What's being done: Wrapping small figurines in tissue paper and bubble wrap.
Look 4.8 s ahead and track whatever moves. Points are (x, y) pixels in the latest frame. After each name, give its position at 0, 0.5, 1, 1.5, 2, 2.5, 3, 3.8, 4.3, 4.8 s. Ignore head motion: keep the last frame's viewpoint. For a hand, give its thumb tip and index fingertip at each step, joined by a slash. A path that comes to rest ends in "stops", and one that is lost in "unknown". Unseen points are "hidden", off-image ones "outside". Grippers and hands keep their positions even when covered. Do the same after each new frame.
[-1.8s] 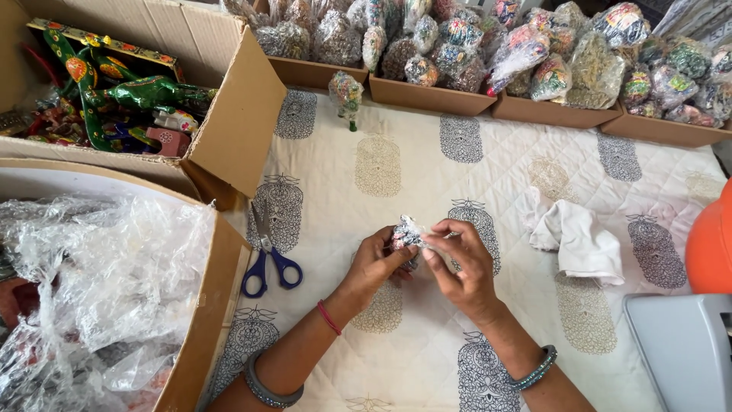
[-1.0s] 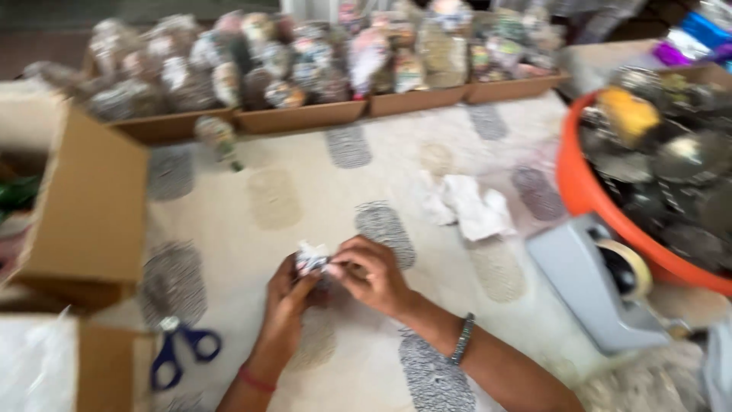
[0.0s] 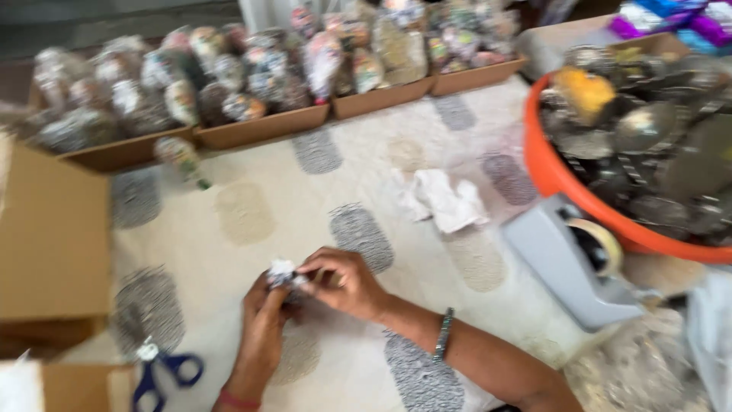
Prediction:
right hand: (302, 286)/(298, 275) (305, 290)/(309, 284) (311, 285)/(306, 279) (308, 284)/(307, 281) (305, 290)/(301, 275) (307, 291)/(307, 275) (303, 285)/(295, 261) (302, 291)/(295, 270) (305, 283)/(294, 258) (299, 299)/(290, 272)

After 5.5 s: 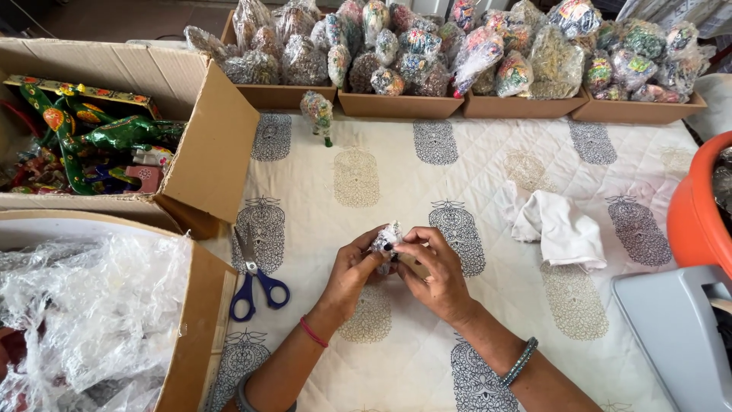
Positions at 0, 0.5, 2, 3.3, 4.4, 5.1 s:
left hand: (384, 252)/(390, 228) (386, 252)/(388, 223) (389, 260)/(391, 224) (379, 261)/(385, 240) (378, 260)/(370, 217) (389, 269)/(391, 237)
right hand: (397, 266)/(395, 245) (402, 261)/(403, 245) (401, 246)/(405, 233) (387, 263)/(389, 234) (391, 267)/(386, 241) (399, 258)/(405, 231)

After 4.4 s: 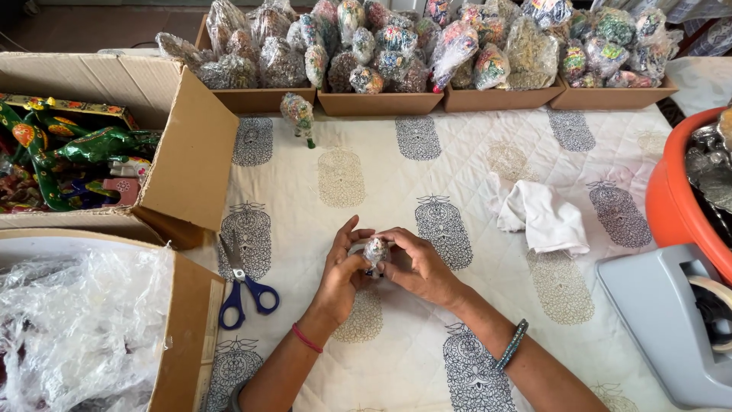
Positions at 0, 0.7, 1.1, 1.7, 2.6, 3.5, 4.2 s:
small plastic-wrapped multicolored figurine: (375, 253) (384, 247) (381, 250) (382, 251) (388, 244) (390, 240) (384, 242)
left hand: (365, 262)/(356, 220) (377, 270)/(377, 238) (370, 271)/(371, 239) (372, 265)/(374, 243) (381, 256)/(377, 243) (391, 260)/(382, 227) (376, 262)/(377, 233)
right hand: (378, 268)/(372, 242) (387, 258)/(390, 231) (382, 273)/(377, 223) (389, 267)/(382, 233) (390, 257)/(384, 230) (401, 246)/(392, 233) (389, 252)/(387, 233)

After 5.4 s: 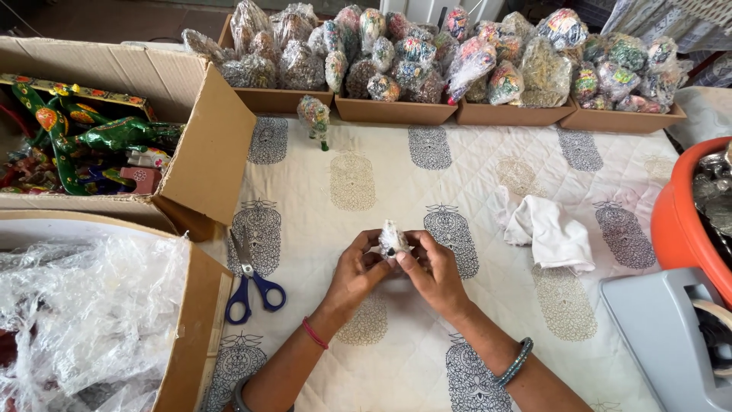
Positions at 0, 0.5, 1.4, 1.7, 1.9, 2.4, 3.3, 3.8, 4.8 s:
small plastic-wrapped multicolored figurine: (391, 243) (381, 238) (387, 244) (383, 244) (384, 245) (391, 240) (390, 237) (408, 232) (347, 84)
left hand: (393, 263)/(390, 235) (377, 248)/(384, 235) (386, 258)/(388, 233) (380, 256)/(388, 239) (381, 255)/(387, 237) (379, 247)/(388, 225) (381, 254)/(382, 220) (365, 254)/(363, 222) (362, 251)/(367, 238)
right hand: (399, 255)/(402, 239) (400, 254)/(399, 232) (394, 265)/(402, 237) (392, 268)/(398, 239) (392, 266)/(397, 238) (401, 257)/(405, 233) (396, 253)/(399, 231) (399, 249)/(410, 223) (343, 95)/(355, 73)

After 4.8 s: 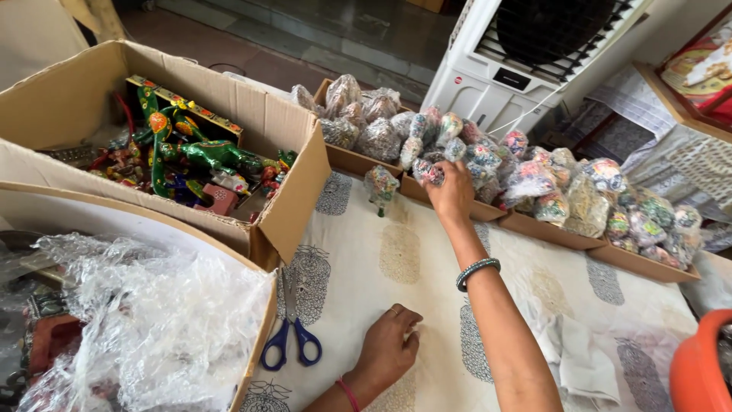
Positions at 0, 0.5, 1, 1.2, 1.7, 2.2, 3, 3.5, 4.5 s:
white cloth: (568, 357) (568, 357) (568, 357) (568, 357) (568, 357) (568, 357) (556, 344) (477, 292) (469, 289)
left hand: (413, 334)/(419, 322) (414, 334)/(419, 323) (414, 332)/(419, 324) (414, 332)/(419, 324) (414, 333)/(419, 323) (415, 334)/(420, 325) (421, 339)/(425, 330) (436, 364)/(424, 362) (207, 176)/(205, 174)
right hand: (423, 180)/(439, 166) (420, 180)/(433, 162) (423, 184)/(433, 163) (425, 182)/(437, 163) (417, 179)/(430, 163) (428, 194)/(437, 175) (544, 340)/(573, 318) (483, 303)/(490, 275) (467, 311)/(470, 288)

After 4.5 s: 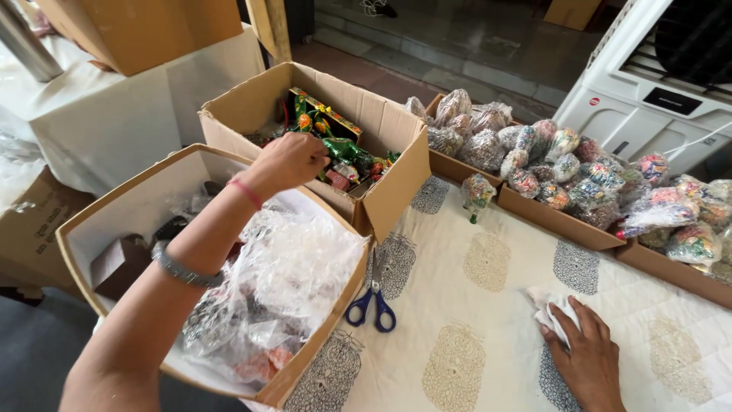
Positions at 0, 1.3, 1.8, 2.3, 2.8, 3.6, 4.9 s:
white cloth: (552, 311) (553, 306) (550, 306) (557, 306) (580, 315) (588, 352) (586, 365)
small painted red and green figurine: hidden hidden (292, 139) (321, 123) (506, 162) hidden (542, 356)
left hand: (325, 161)/(323, 159) (289, 173)/(282, 171) (290, 140)/(297, 131) (316, 136)/(326, 92) (486, 160)/(532, 133) (528, 353)/(530, 325) (526, 370)/(541, 342)
right hand: (543, 330)/(552, 308) (547, 336)/(556, 316) (546, 337)/(555, 316) (545, 330)/(556, 309) (556, 323)/(563, 305) (542, 354)/(561, 322) (557, 358)/(561, 356)

